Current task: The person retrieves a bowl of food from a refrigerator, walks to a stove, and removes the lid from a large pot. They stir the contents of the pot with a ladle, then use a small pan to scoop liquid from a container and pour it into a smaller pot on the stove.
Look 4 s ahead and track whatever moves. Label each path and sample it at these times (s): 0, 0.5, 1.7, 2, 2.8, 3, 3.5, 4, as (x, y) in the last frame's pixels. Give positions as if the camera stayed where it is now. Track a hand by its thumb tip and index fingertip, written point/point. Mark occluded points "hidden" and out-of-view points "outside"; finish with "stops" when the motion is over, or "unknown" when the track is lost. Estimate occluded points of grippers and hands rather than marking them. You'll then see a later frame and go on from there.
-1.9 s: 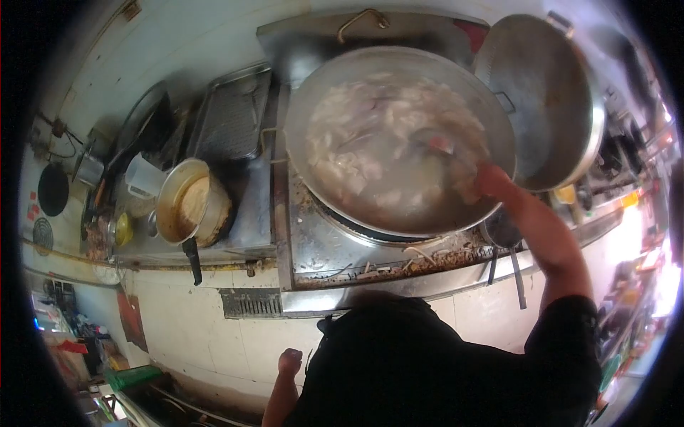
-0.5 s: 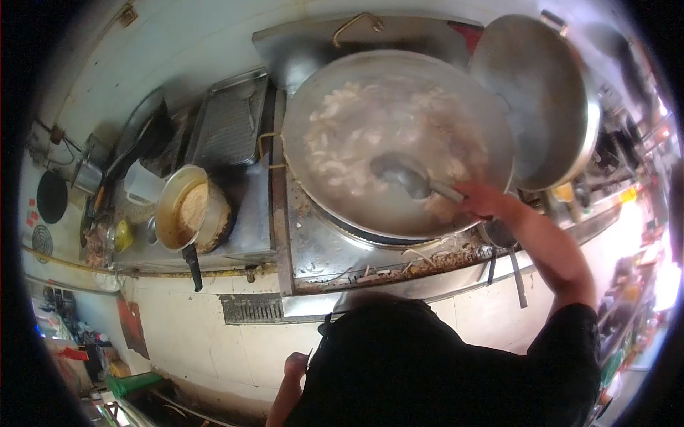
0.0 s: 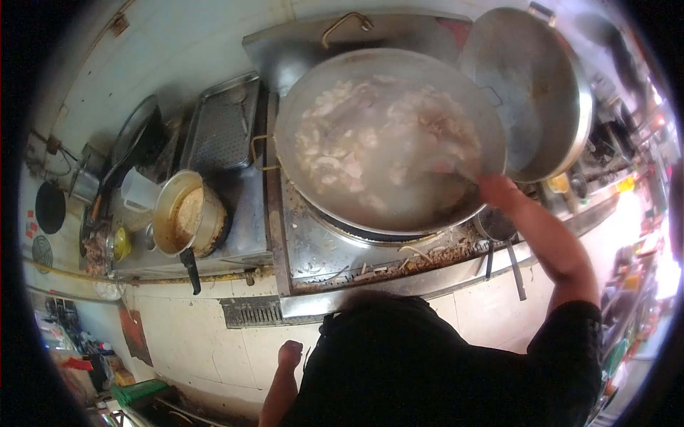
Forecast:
steel ladle with wooden handle: (447, 168) (403, 178) (405, 162) (412, 160) (396, 147) (405, 142) (398, 133) (333, 137)
right hand: (489, 195)/(482, 181) (465, 202)/(458, 188) (445, 197)/(446, 192) (438, 195)/(441, 196) (425, 179)/(425, 181) (430, 179)/(432, 178) (447, 187)/(446, 159) (383, 228)/(376, 208)

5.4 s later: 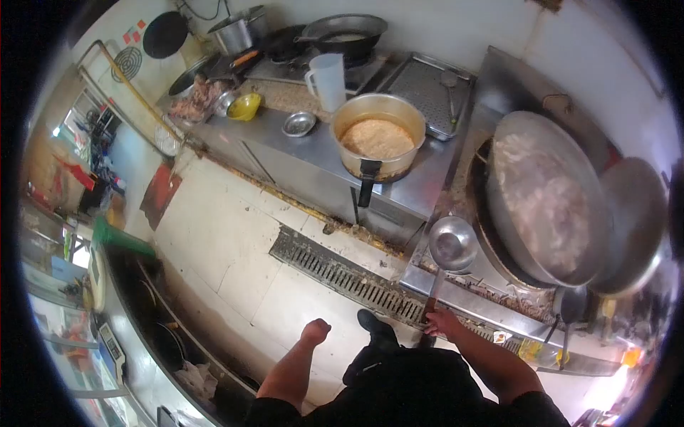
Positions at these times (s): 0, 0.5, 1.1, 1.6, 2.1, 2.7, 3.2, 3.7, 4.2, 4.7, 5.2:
left hand: (328, 330)/(325, 330) (350, 354)/(343, 352) (486, 382)/(483, 378) (566, 394)/(566, 389) (577, 383)/(575, 379) (592, 380)/(591, 377) (618, 359)/(617, 358) (619, 361)/(619, 361) (626, 366)/(624, 367) (626, 367)/(624, 369) (612, 382)/(610, 384)
right hand: (430, 315)/(429, 316) (480, 373)/(482, 369) outside outside outside (583, 420)/(580, 420) (591, 415)/(588, 417) (630, 371)/(630, 372) unknown

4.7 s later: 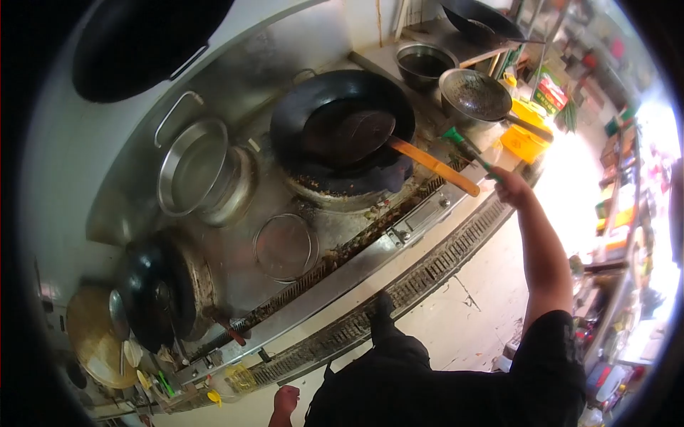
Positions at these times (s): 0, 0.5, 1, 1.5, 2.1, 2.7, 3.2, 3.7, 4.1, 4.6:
green and steel squeegee: (470, 153) (325, 287) (336, 295) (332, 308) (317, 317) (306, 326) (270, 391) (216, 418) outside outside
left hand: (296, 390)/(298, 393) (298, 415)/(300, 417) outside outside outside outside outside outside outside outside
right hand: (494, 169)/(488, 179) (364, 330)/(352, 302) (353, 314)/(348, 301) (357, 337)/(352, 322) (337, 337)/(339, 323) (330, 345)/(320, 332) (294, 406)/(270, 396) (220, 421)/(212, 416) outside outside

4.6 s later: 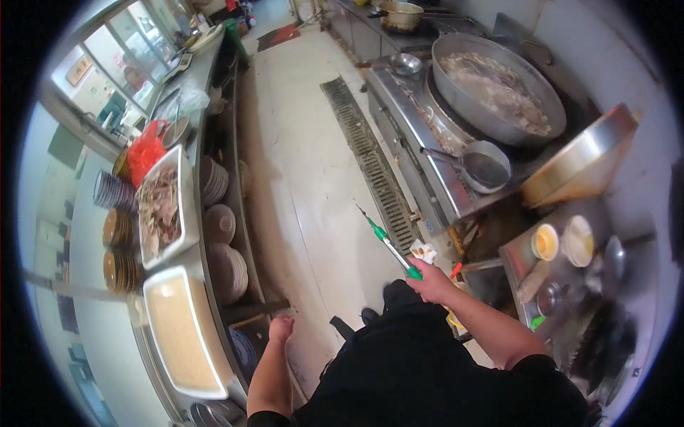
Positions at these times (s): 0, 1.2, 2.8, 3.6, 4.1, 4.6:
green and steel squeegee: (392, 249) (470, 50) (535, 90) (517, 63) (510, 56) (511, 66)
left hand: (293, 323)/(290, 323) (303, 71)/(302, 73) (327, 71)/(327, 73) (342, 63)/(340, 66) (337, 69)/(334, 72) (330, 78)/(332, 77)
right hand: (411, 282)/(409, 260) (456, 51)/(463, 55) (519, 85)/(523, 89) (513, 64)/(514, 66) (504, 58)/(506, 59) (503, 67)/(510, 71)

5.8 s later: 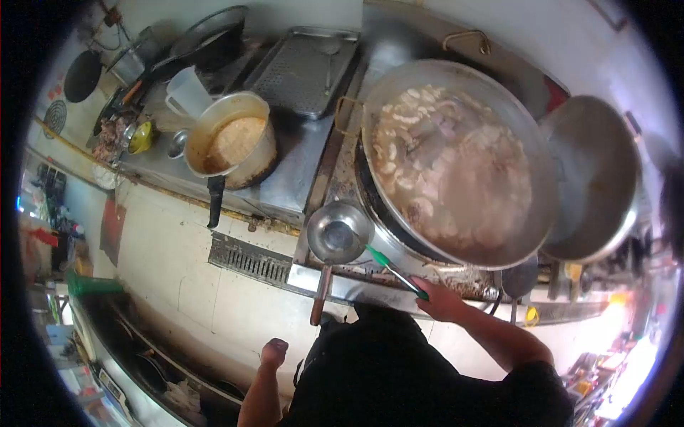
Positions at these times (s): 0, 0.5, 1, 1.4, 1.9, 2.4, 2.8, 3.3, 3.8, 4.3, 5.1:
steel ladle with wooden handle: (337, 240) (337, 240) (337, 240) (338, 240) (330, 221) (305, 235) (319, 243) (327, 249) (339, 241) stops
green and steel squeegee: (393, 271) (434, 309) (459, 307) (415, 285) (350, 265) (377, 274) (453, 292) (496, 294) (465, 298) stops
left hand: (285, 346)/(283, 347) (268, 352)/(268, 353) (277, 338)/(276, 340) (329, 303)/(322, 305) (308, 301)/(298, 302) (298, 313)/(291, 317) (308, 313)/(301, 316) (312, 311)/(304, 313) (322, 299)/(315, 303) (317, 302)/(304, 299) (292, 310)/(288, 315)
right hand: (421, 301)/(416, 276) (446, 340)/(449, 320) (470, 333)/(472, 315) (437, 309)/(430, 288) (370, 282)/(363, 271) (398, 283)/(391, 276) (478, 305)/(465, 293) (511, 305)/(509, 297) (469, 324)/(474, 307) (466, 322)/(477, 305) (449, 309)/(456, 294)

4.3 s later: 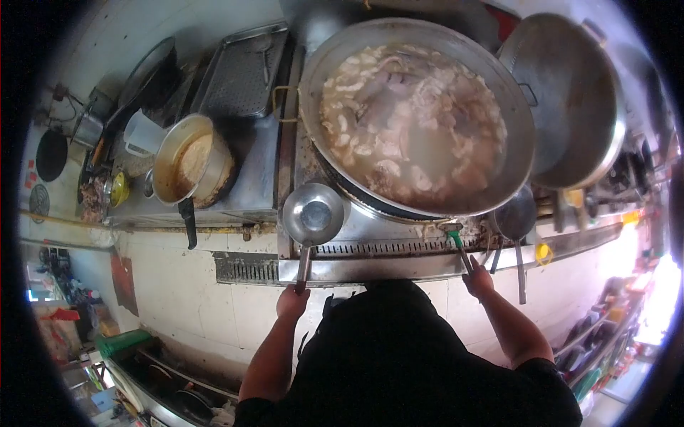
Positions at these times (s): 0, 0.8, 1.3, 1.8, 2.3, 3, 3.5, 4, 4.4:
green and steel squeegee: (462, 251) (462, 256) (452, 269) (452, 269) (452, 269) (452, 269) (452, 269) hidden hidden
metal pot with black handle: (193, 162) (193, 162) (193, 162) (193, 162) (196, 160) (224, 168) (225, 156) (233, 156) (233, 156)
left hand: (308, 291)/(296, 291) (288, 305)/(287, 311) (254, 338)/(258, 343) (230, 374)/(232, 378) (189, 321)/(190, 320) (137, 213)/(139, 214) (125, 133)/(127, 129) (129, 131)/(131, 133) (131, 130)/(133, 132)
right hand: (466, 277)/(474, 256) (442, 268)/(447, 250) (333, 274)/(332, 256) (242, 303)/(242, 288) (179, 222)/(185, 224) (190, 232)/(191, 236) (182, 220)/(186, 210) (165, 235)/(169, 227) (169, 243)/(174, 237)

